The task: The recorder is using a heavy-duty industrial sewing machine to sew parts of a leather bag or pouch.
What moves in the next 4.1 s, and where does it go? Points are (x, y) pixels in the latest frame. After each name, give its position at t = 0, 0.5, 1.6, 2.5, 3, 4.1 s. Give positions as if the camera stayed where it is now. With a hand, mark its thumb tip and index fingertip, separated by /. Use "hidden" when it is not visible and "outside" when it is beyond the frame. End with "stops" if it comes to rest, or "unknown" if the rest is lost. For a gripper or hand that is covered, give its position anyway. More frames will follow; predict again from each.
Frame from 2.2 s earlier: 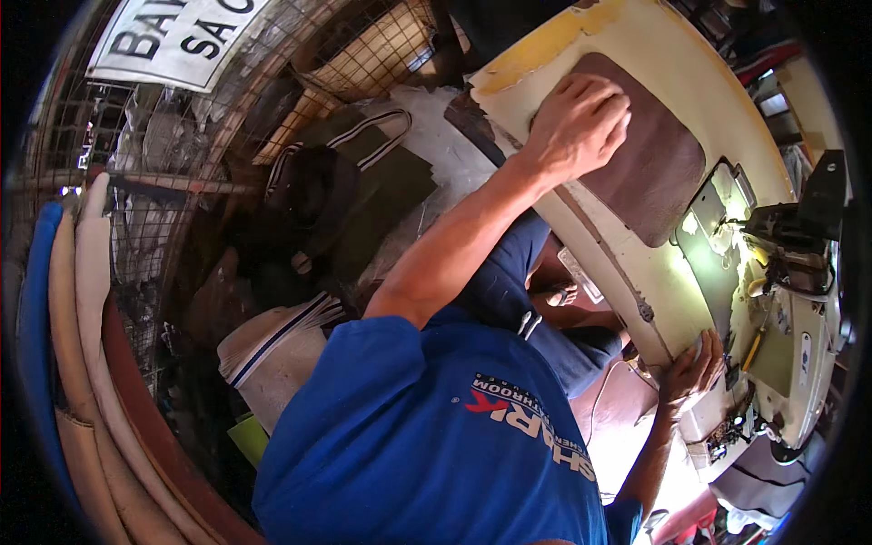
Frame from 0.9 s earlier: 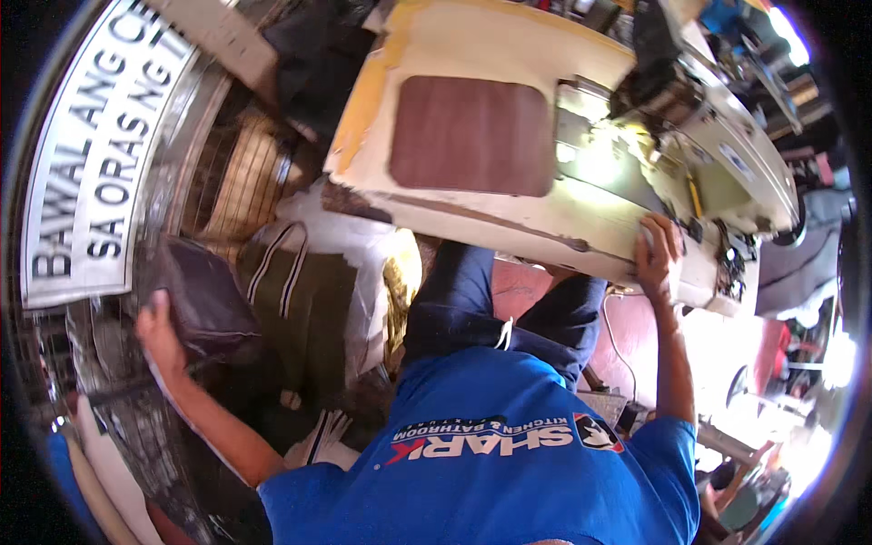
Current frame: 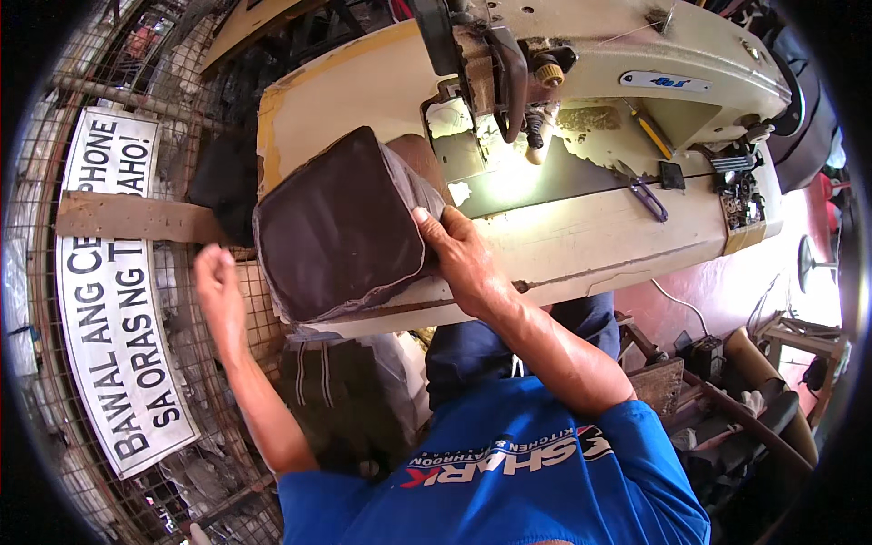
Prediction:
dark brown fabric pouch: (347, 225) (368, 197) (366, 208) (366, 232) (378, 243) (438, 249)
left hand: (233, 253)/(226, 240) (416, 183)/(414, 185) (427, 164)/(421, 152) (429, 164)/(422, 117) (434, 175)/(421, 153) (471, 198)/(462, 166)
right hand: (416, 213)/(420, 232) (415, 229)/(426, 195) (466, 244)/(454, 204) (467, 232)/(456, 202) (471, 244)/(459, 211) (514, 299)/(501, 253)

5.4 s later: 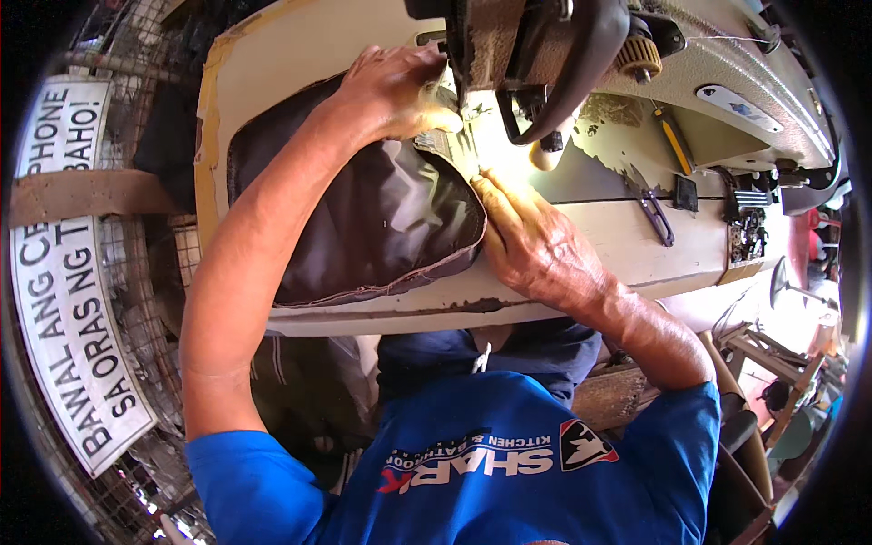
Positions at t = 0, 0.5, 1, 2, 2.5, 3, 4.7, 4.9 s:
dark brown fabric pouch: (368, 204) (362, 193) (362, 186) (332, 166) (340, 170) (347, 155) (337, 150) (344, 155)
left hand: (449, 123)/(443, 82) (449, 114)/(451, 71) (445, 108)/(455, 59) (451, 251)/(458, 168) (453, 249)/(465, 161) (453, 251)/(464, 166) (443, 250)/(462, 167) (440, 241)/(463, 171)
right hand: (496, 229)/(480, 188) (494, 231)/(486, 200) (492, 230)/(483, 197) (506, 219)/(481, 190) (503, 150)/(511, 144) (511, 165)/(478, 139) (621, 261)/(631, 236) (503, 299)/(487, 256)

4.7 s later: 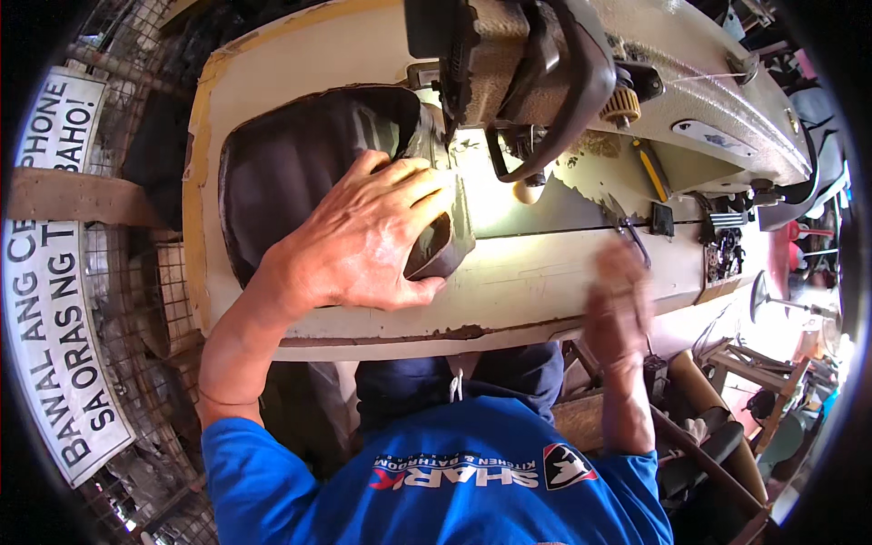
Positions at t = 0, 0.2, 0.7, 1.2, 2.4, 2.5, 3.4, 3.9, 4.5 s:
dark brown fabric pouch: (327, 177) (333, 183) (337, 179) (338, 181) (325, 171) (325, 172) (324, 172) (320, 157) (328, 142)
left hand: (427, 278)/(446, 198) (424, 270)/(447, 202) (436, 253)/(447, 212) (434, 232)/(434, 197) (442, 248)/(444, 200) (442, 251)/(448, 203) (427, 238)/(440, 198) (435, 226)/(444, 185) (431, 212)/(441, 170)
right hand: (599, 286)/(609, 263) (485, 326)/(469, 285) (472, 314)/(471, 266) (448, 327)/(445, 276) (442, 314)/(448, 270) (442, 315)/(448, 272) (437, 315)/(440, 259) (438, 307)/(443, 247) (473, 312)/(477, 252)

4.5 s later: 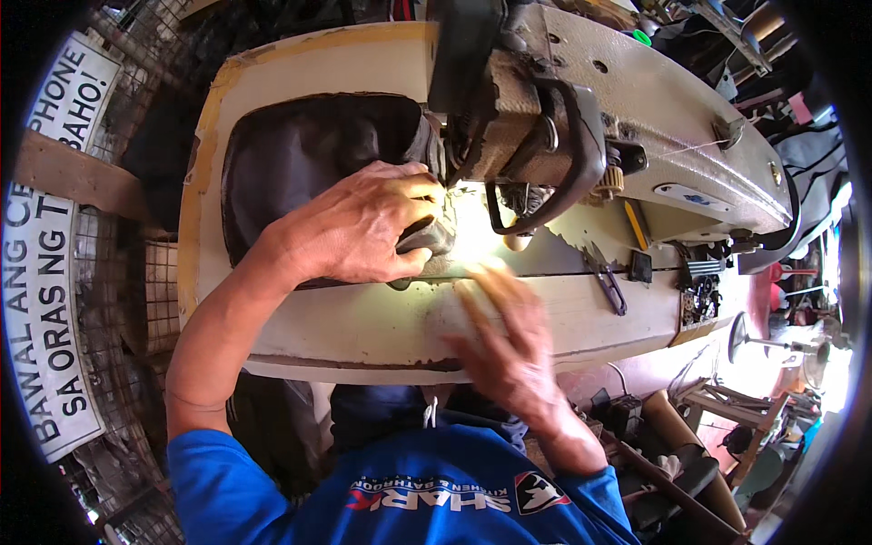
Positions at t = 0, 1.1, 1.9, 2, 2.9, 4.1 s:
dark brown fabric pouch: (334, 170) (330, 165) (334, 163) (334, 165) (322, 182) (247, 269)
left hand: (424, 249)/(436, 209) (428, 242)/(427, 216) (426, 240)/(428, 210) (421, 240)/(433, 210) (406, 258)/(418, 222) (343, 235)/(343, 206)
right hand: (455, 345)/(463, 290) (680, 282)/(699, 265) (679, 285)/(688, 267) (679, 283)/(683, 268) (781, 214)/(786, 204) (624, 295)/(634, 270)

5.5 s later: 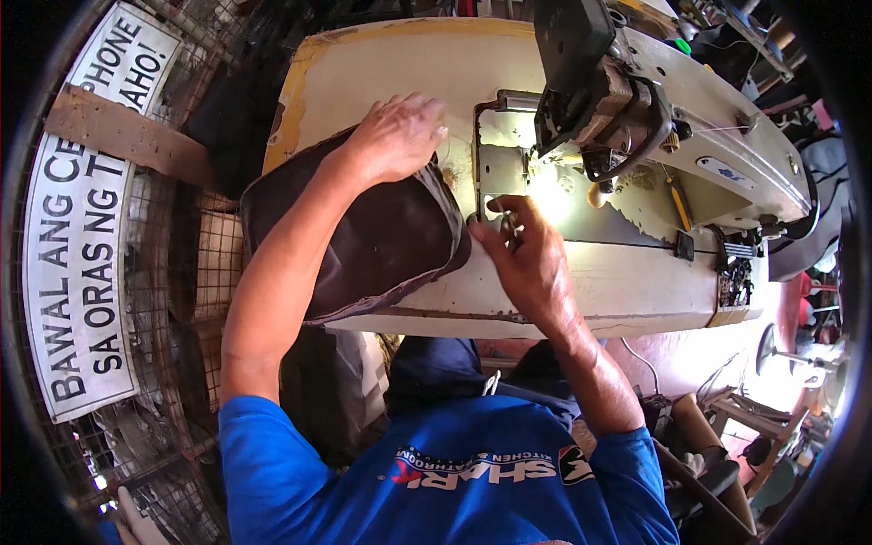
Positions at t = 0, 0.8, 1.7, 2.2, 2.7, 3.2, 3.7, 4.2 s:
dark brown fabric pouch: (361, 234) (359, 262) (373, 272) (374, 270) (375, 271) (376, 264) (372, 270) (342, 229)
purple-handled thread snips: (508, 228) (485, 164) (541, 232) (558, 225) (484, 229) (475, 223) (680, 277) (687, 291)
left hand: (446, 119)/(438, 100) (419, 157)/(398, 159) (472, 227)/(467, 207) (483, 237)/(472, 224) (480, 191)/(460, 184) (483, 187)/(459, 177) (425, 262)/(460, 265) (183, 198)/(198, 173)
right hand: (490, 221)/(499, 220) (458, 174)/(451, 176) (518, 240)/(520, 247) (534, 230)/(534, 237) (479, 243)/(486, 223) (464, 224)/(470, 214) (677, 287)/(692, 266) (625, 278)/(634, 255)

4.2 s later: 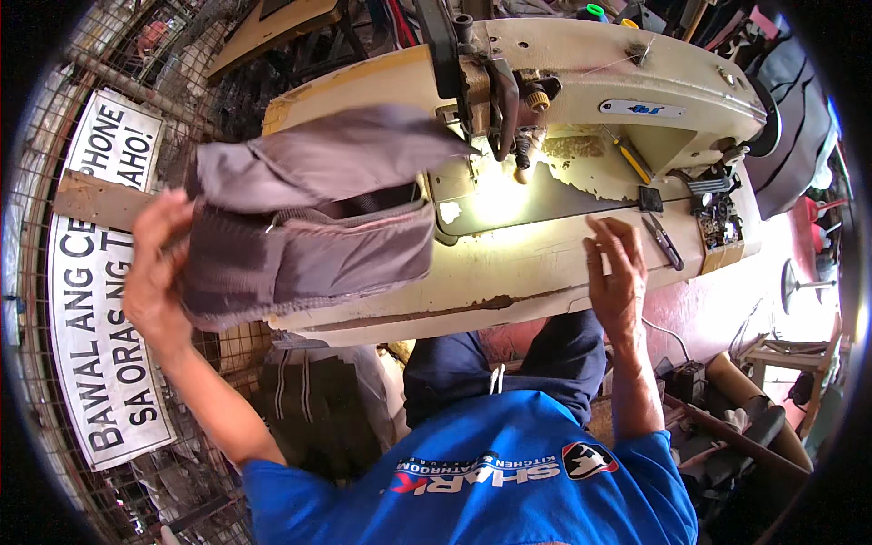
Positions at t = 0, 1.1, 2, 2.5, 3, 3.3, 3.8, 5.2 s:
dark brown fabric pouch: (313, 252) (339, 269) (421, 260) (475, 264) (484, 265) (486, 258) (491, 265) (486, 276)
flat brown rounded panel: (327, 157) (294, 243) (407, 314) (466, 327) (469, 330) (470, 328) (475, 327) hidden
left hand: (191, 247)/(199, 227) (181, 215)/(195, 218) (407, 217)/(409, 198) (451, 240)/(455, 215) (474, 212)/(488, 193) (473, 221)/(475, 208) (479, 214)/(481, 204) (449, 217)/(461, 197)
right hand: (591, 245)/(592, 220) (374, 234)/(390, 176) (478, 299)/(443, 272) (539, 218)/(539, 199) (533, 254)/(524, 206) (537, 258)/(542, 244) (553, 246)/(557, 237) (551, 243)/(540, 210)

